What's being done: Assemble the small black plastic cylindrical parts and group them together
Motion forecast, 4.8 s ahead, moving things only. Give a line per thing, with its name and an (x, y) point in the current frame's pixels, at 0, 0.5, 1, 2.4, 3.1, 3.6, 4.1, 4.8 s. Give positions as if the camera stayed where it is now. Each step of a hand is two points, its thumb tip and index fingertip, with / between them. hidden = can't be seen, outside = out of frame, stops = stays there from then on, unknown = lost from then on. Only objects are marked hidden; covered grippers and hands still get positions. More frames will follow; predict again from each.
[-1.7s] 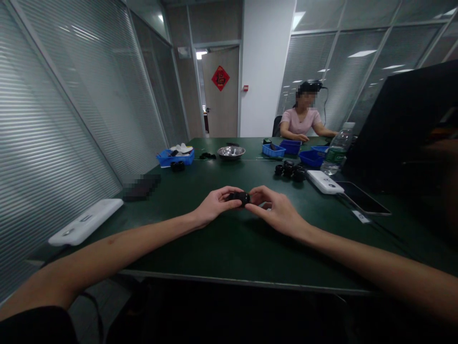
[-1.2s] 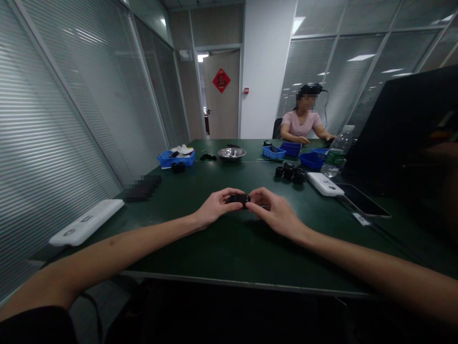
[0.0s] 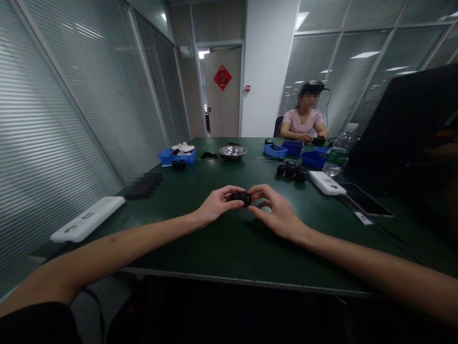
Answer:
right hand: (250, 207)/(248, 195) (250, 204)/(249, 194) (250, 206)/(250, 196) (248, 205)/(249, 196) (250, 199)/(249, 195) (250, 198)/(248, 195) (249, 199)/(249, 195) (248, 207)/(248, 195)

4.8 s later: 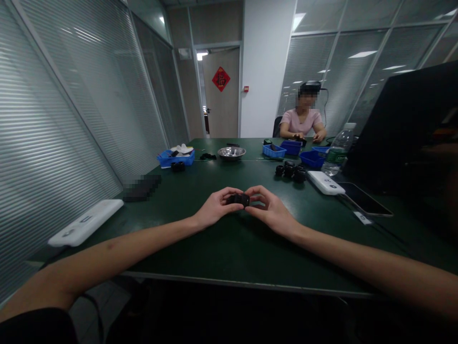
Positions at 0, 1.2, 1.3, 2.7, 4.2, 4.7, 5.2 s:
right hand: (247, 208)/(246, 196) (253, 210)/(249, 191) (253, 214)/(247, 194) (250, 218)/(250, 196) (252, 214)/(251, 204) (251, 214)/(252, 205) (251, 218)/(252, 200)

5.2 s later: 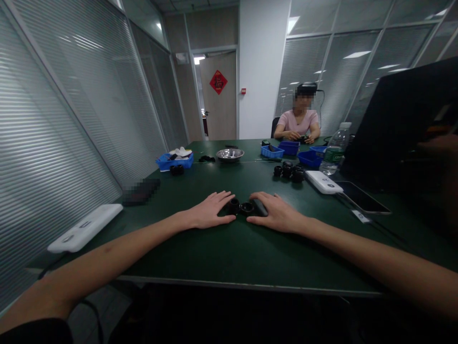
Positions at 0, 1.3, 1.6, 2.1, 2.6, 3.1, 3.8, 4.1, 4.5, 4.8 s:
black plastic cylindrical barrel: (230, 207) (229, 206) (229, 207) (229, 203) (232, 208) (232, 210) (234, 206) (275, 182) (286, 177) (286, 177)
left hand: (234, 219)/(235, 196) (235, 214)/(235, 202) (236, 216)/(236, 202) (235, 210)/(237, 200) (236, 216)/(245, 202) (237, 217)/(241, 188) (237, 214)/(238, 189) (237, 215)/(239, 189) (236, 215)/(240, 191) (237, 216)/(241, 193)
right hand: (249, 220)/(250, 202) (270, 185)/(262, 174) (253, 211)/(249, 188) (253, 210)/(249, 199) (247, 212)/(238, 195) (244, 217)/(236, 207) (249, 212)/(238, 201) (275, 188)/(269, 180) (286, 182)/(282, 173) (288, 180)/(284, 170)

